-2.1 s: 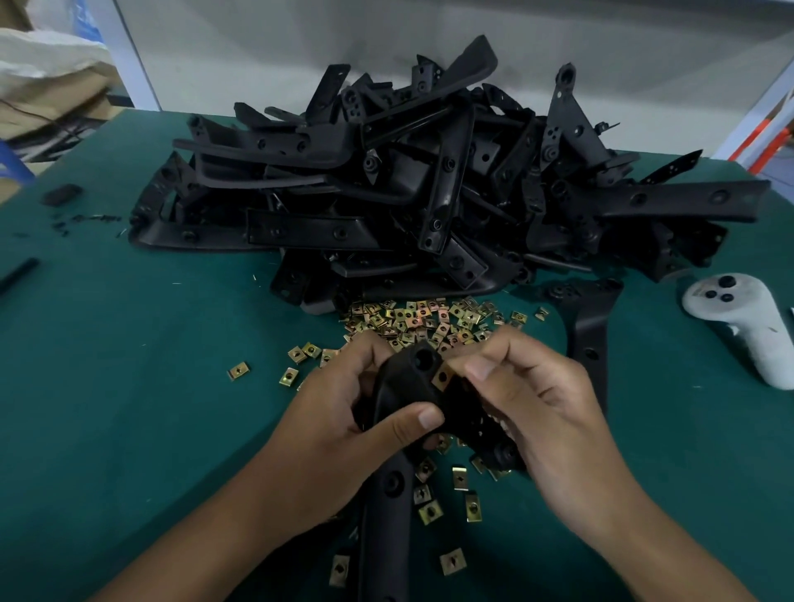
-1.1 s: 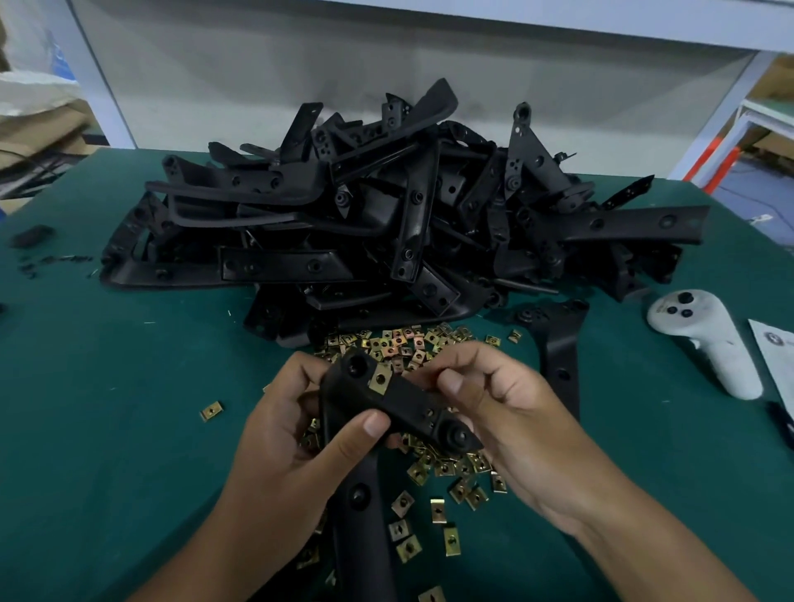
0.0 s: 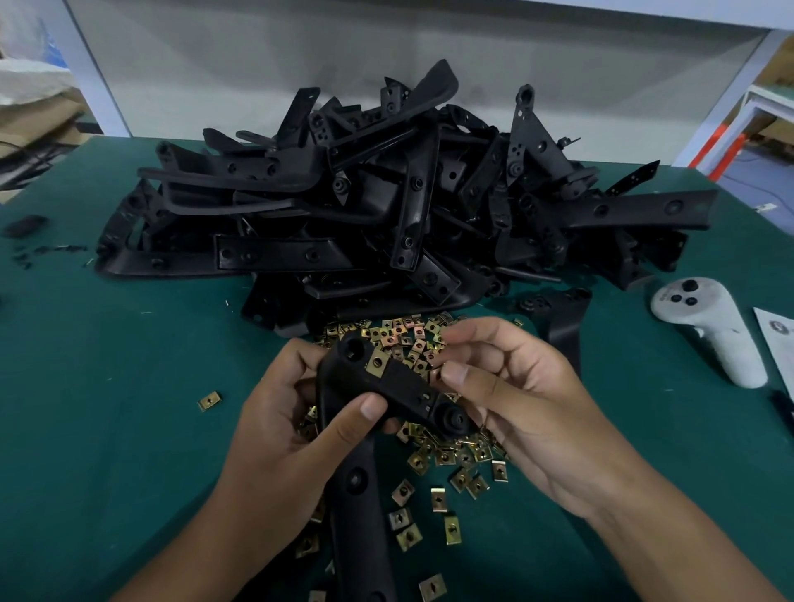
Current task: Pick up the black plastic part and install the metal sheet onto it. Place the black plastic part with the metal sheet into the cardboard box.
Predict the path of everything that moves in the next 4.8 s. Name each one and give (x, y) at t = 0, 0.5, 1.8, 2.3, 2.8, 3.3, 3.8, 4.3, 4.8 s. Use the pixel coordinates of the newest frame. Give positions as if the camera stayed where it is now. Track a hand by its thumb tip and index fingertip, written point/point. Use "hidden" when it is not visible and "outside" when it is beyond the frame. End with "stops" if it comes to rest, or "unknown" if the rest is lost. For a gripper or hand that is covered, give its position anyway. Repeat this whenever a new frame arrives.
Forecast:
black plastic bracket: (562, 333) (562, 333) (562, 333) (562, 333) (559, 377) (448, 428) (311, 430) (357, 461) (364, 466)
small brass metal clip: (377, 362) (379, 364) outside hidden hidden hidden hidden hidden hidden
small brass metal clip: (435, 375) (433, 385) outside hidden hidden hidden hidden hidden hidden
small brass metal clip: hidden hidden hidden hidden hidden hidden hidden (476, 346) (491, 327)
left hand: (378, 394)/(357, 376) (377, 394)/(358, 376) outside unknown

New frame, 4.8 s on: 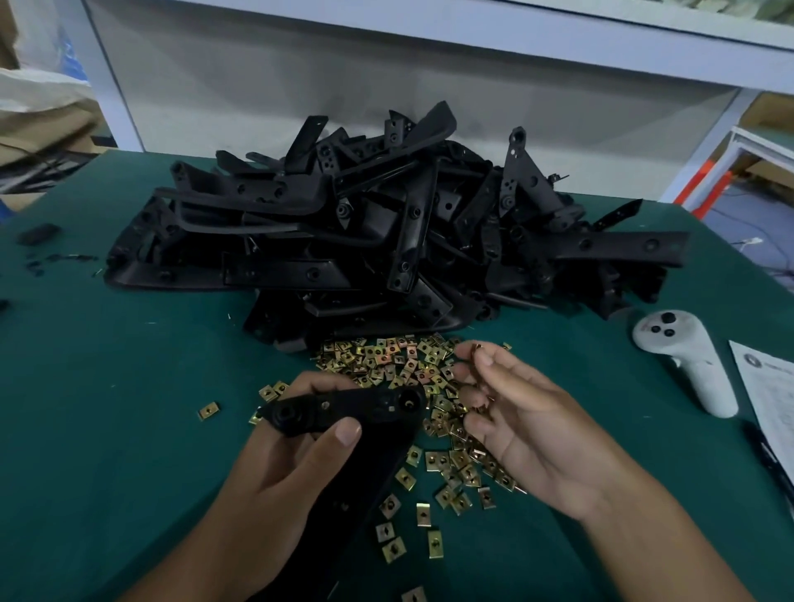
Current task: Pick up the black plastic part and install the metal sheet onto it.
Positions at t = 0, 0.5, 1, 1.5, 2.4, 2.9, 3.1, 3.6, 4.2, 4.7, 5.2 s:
black plastic bracket: (354, 478) (373, 501) (370, 540) (366, 589) (364, 568) (364, 538) (365, 533) (367, 530) (368, 544) (366, 546) (350, 541)
small brass metal clip: (478, 351) (457, 374) (433, 394) (415, 442) (388, 450) (359, 414) (359, 411) (364, 414) (377, 433) (380, 436) (365, 421)
small brass metal clip: hidden hidden hidden hidden hidden (455, 389) (457, 390) (453, 377) (437, 403) (431, 419) (421, 431)
left hand: (354, 436)/(365, 404) (390, 453)/(384, 426) (410, 486)/(403, 481) (429, 489)/(414, 551) (404, 470)/(403, 445) (374, 424)/(380, 410) (370, 426)/(378, 404) (376, 436)/(383, 409) (399, 461)/(397, 424) (398, 460)/(402, 428) (382, 454)/(384, 424)
right hand: (466, 362)/(452, 358) (461, 386)/(452, 372) (449, 401)/(437, 391) (418, 433)/(416, 429) (436, 414)/(392, 415) (463, 401)/(436, 357) (462, 389)/(440, 367) (459, 381)/(430, 379) (446, 409)/(435, 400) (434, 421)/(435, 415) (443, 424)/(419, 412)

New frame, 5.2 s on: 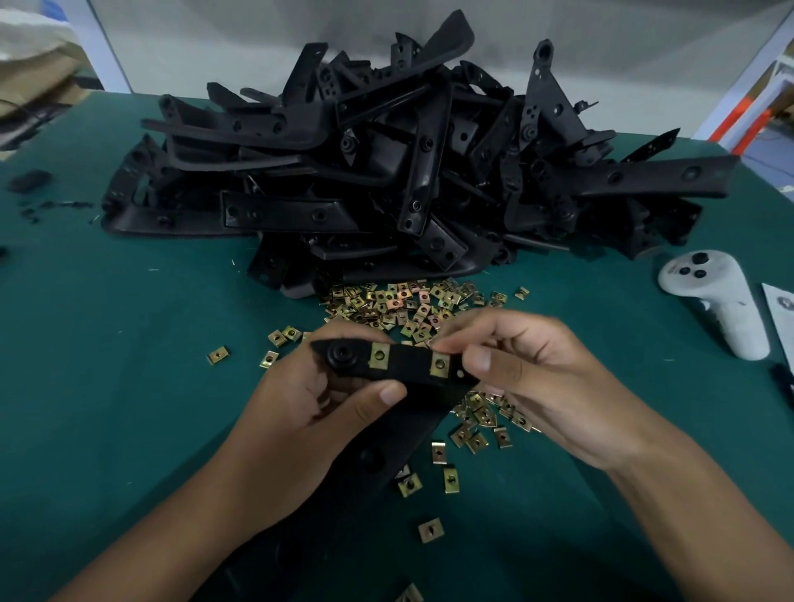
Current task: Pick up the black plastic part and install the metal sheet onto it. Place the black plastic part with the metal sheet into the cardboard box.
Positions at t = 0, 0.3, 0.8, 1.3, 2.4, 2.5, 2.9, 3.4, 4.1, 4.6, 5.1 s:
black plastic bracket: (372, 454) (401, 443) outside hidden hidden hidden hidden hidden hidden hidden hidden
black plastic bracket: hidden hidden hidden hidden (591, 162) (529, 214) (348, 317) (305, 360) (350, 401) (359, 424) (376, 445)
small brass metal clip: (380, 356) (388, 337) outside hidden hidden hidden hidden hidden hidden hidden hidden
small brass metal clip: (439, 365) (452, 334) hidden hidden hidden hidden hidden hidden hidden hidden hidden
small brass metal clip: hidden hidden hidden hidden hidden hidden hidden (469, 301) (451, 304) (437, 306) (420, 329)
left hand: (399, 389)/(400, 359) (385, 371)/(382, 326) outside outside (404, 364)/(392, 325) (403, 364)/(356, 281) (370, 344)/(329, 253) (299, 299)/(331, 303) (354, 358)/(356, 315) (369, 364)/(383, 352) (396, 374)/(397, 358)
right hand: (464, 356)/(436, 348) (454, 363)/(442, 314) unknown

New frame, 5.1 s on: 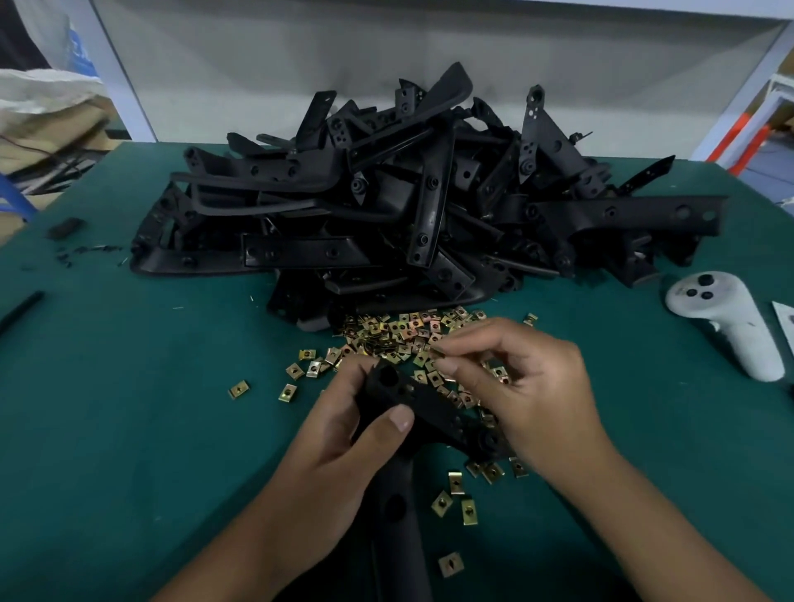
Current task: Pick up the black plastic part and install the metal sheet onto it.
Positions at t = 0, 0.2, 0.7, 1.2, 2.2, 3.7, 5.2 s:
black plastic bracket: (395, 478) (393, 489) (388, 490) (396, 490) (385, 469) (386, 471) (372, 479)
small brass metal clip: (433, 361) (423, 374) (422, 376) (422, 379) (396, 364) (383, 374) (380, 374)
small brass metal clip: hidden hidden hidden hidden hidden (436, 375) (430, 401)
left hand: (412, 408)/(412, 390) (417, 415)/(419, 387) (412, 413)/(417, 384) (415, 412)/(418, 390) (394, 385)/(407, 366) (431, 425)/(384, 370) (419, 420)/(385, 371)
right hand: (437, 365)/(438, 355) (438, 371)/(434, 363) (442, 368)/(432, 360) (435, 373)/(439, 353) (471, 330)/(450, 327) (447, 376)/(441, 361) (444, 370)/(440, 397)

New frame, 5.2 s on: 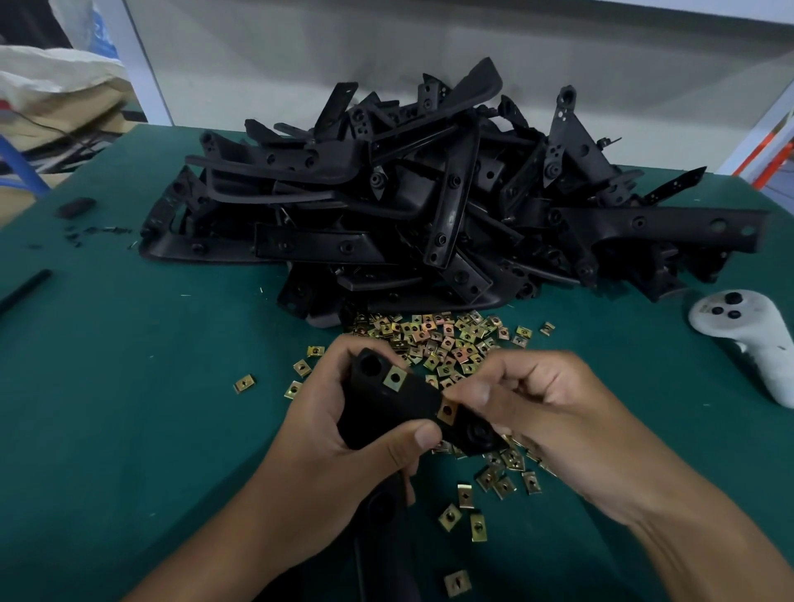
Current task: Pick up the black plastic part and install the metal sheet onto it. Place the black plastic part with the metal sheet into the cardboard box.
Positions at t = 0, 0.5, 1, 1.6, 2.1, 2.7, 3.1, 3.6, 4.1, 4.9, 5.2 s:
black plastic bracket: (382, 490) (478, 518) hidden hidden hidden hidden hidden hidden hidden hidden hidden
black plastic bracket: (452, 196) (452, 196) (452, 196) (452, 196) (452, 196) (546, 215) (402, 416) (420, 450) (425, 454) (431, 466) (441, 484)
small brass metal clip: (395, 379) (436, 395) hidden hidden hidden hidden hidden hidden hidden hidden hidden
small brass metal clip: (448, 411) (509, 408) hidden hidden hidden hidden hidden hidden hidden hidden hidden
left hand: (434, 430)/(399, 375) (456, 437)/(435, 385) unknown
right hand: (465, 379)/(459, 407) (514, 448)/(508, 391) unknown

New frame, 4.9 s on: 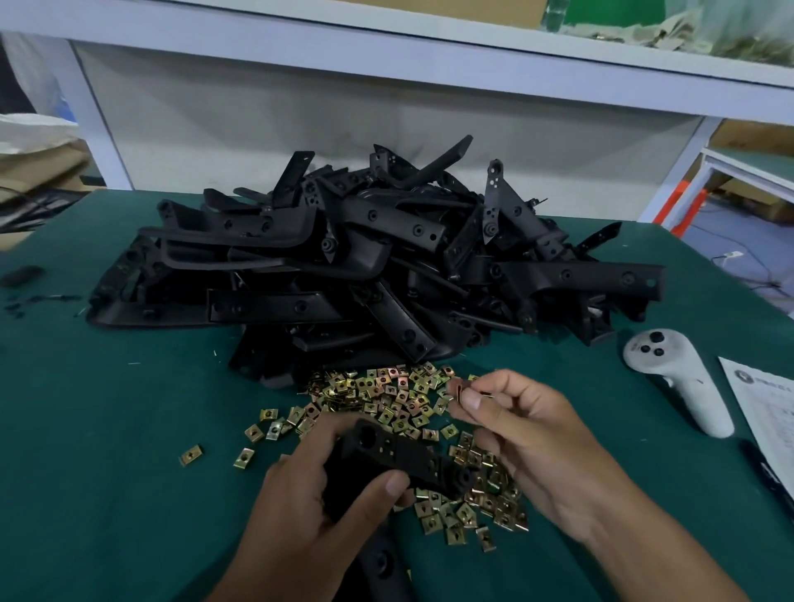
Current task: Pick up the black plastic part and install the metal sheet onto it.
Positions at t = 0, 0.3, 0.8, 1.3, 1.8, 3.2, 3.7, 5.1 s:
black plastic bracket: (372, 534) (385, 551) (411, 575) (412, 576) (412, 579) (364, 553) (380, 564) (381, 567)
small brass metal clip: (459, 393) (455, 402) (432, 454) (427, 451) (430, 462) (363, 438) (369, 453) (372, 459)
small brass metal clip: hidden hidden hidden hidden hidden hidden (444, 429) (431, 457)
left hand: (407, 489)/(390, 441) (411, 515)/(398, 447) (417, 506)/(423, 457) (415, 494)/(417, 448) (418, 488)/(418, 447) (401, 477)/(376, 413) (417, 498)/(373, 436) (420, 493)/(377, 434)
right hand: (466, 403)/(463, 394) (450, 405)/(437, 393) (437, 446)/(440, 449) (437, 446)/(429, 437) (430, 453)/(421, 447) (455, 425)/(428, 395) (453, 438)/(440, 418) (446, 463)/(439, 441)

